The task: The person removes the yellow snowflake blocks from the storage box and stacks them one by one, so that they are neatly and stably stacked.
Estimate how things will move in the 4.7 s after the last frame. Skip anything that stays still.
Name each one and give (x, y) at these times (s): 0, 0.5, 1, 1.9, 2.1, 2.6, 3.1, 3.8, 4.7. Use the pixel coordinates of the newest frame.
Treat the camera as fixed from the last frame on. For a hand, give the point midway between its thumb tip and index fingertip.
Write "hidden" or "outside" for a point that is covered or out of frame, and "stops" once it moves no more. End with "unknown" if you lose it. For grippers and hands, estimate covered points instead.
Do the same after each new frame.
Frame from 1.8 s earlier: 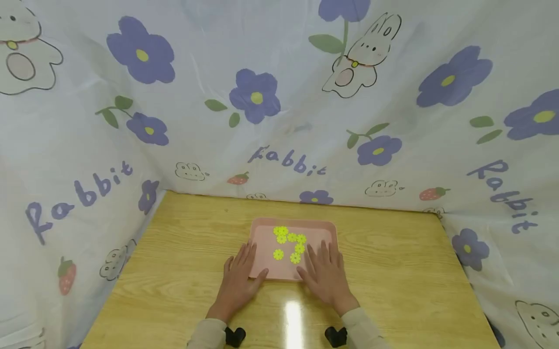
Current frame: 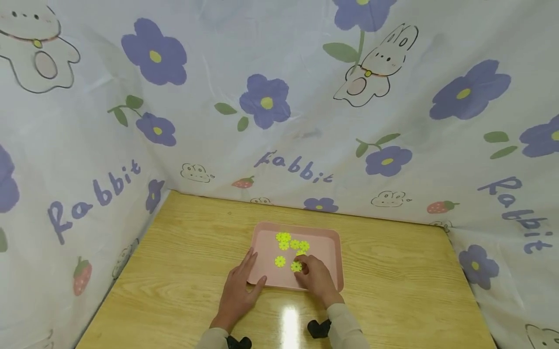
yellow snowflake block: (296, 267) (297, 268) (322, 269) (366, 272) stops

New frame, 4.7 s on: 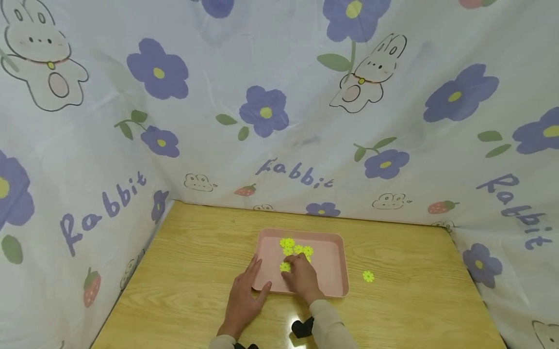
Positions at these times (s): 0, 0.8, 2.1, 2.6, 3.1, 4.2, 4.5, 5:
yellow snowflake block: (285, 268) (287, 268) (331, 255) (375, 270) (369, 273) stops
right hand: (275, 265) (279, 268) (320, 254) (363, 266) (359, 272) (358, 270) (357, 259) (312, 247)

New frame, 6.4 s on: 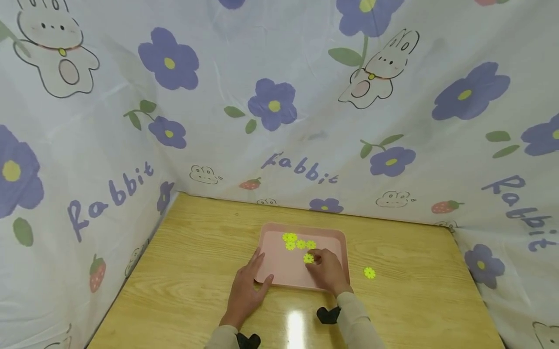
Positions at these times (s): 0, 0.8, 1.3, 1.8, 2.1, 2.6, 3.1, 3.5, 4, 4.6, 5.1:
yellow snowflake block: (308, 259) (310, 259) (325, 255) (367, 257) (381, 267) (371, 270) stops
right hand: (298, 257) (301, 258) (315, 255) (356, 254) (368, 264) (361, 269) (360, 268) (360, 269) (362, 265) (340, 246) (308, 243)

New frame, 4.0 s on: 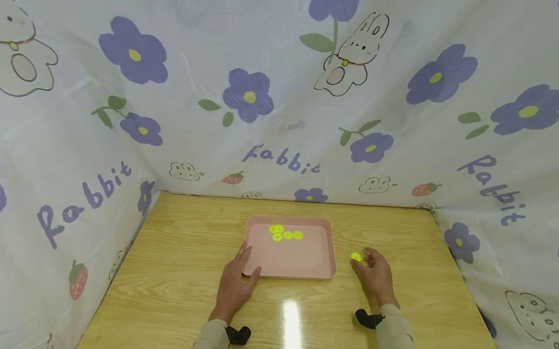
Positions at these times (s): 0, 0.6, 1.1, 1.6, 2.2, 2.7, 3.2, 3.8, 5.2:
yellow snowflake block: (298, 236) (298, 236) (298, 236) (297, 238) (300, 241) (304, 245) (303, 249) (304, 252) (360, 253)
right hand: (348, 252) (325, 235) (295, 234) (291, 241) (291, 241) (292, 244) (292, 251) (293, 251) (349, 250)

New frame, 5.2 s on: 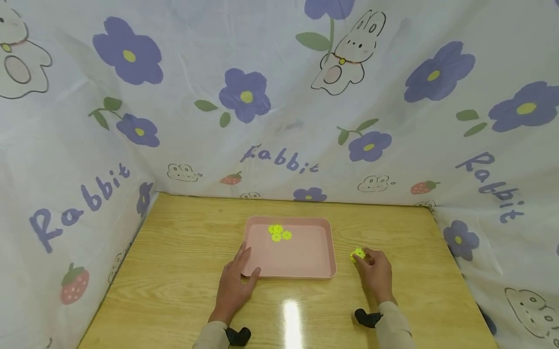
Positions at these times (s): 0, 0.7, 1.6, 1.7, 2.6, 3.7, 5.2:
right hand: (348, 250) (345, 253) (344, 253) (344, 253) (346, 254) (315, 228) (269, 233)

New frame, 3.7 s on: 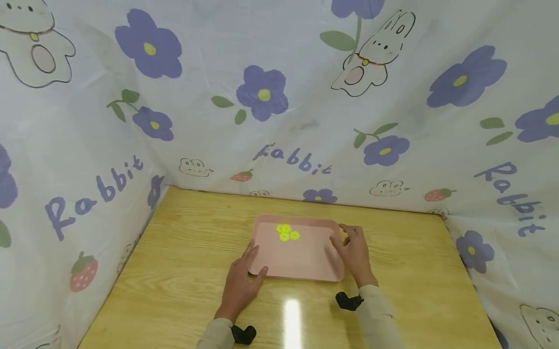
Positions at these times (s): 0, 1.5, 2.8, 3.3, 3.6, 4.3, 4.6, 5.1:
yellow snowflake block: (286, 229) (286, 231) (314, 238) (363, 244) (376, 257) (366, 258) stops
right hand: (325, 230) (277, 232) (305, 239) (352, 244) (365, 255) (356, 259) stops

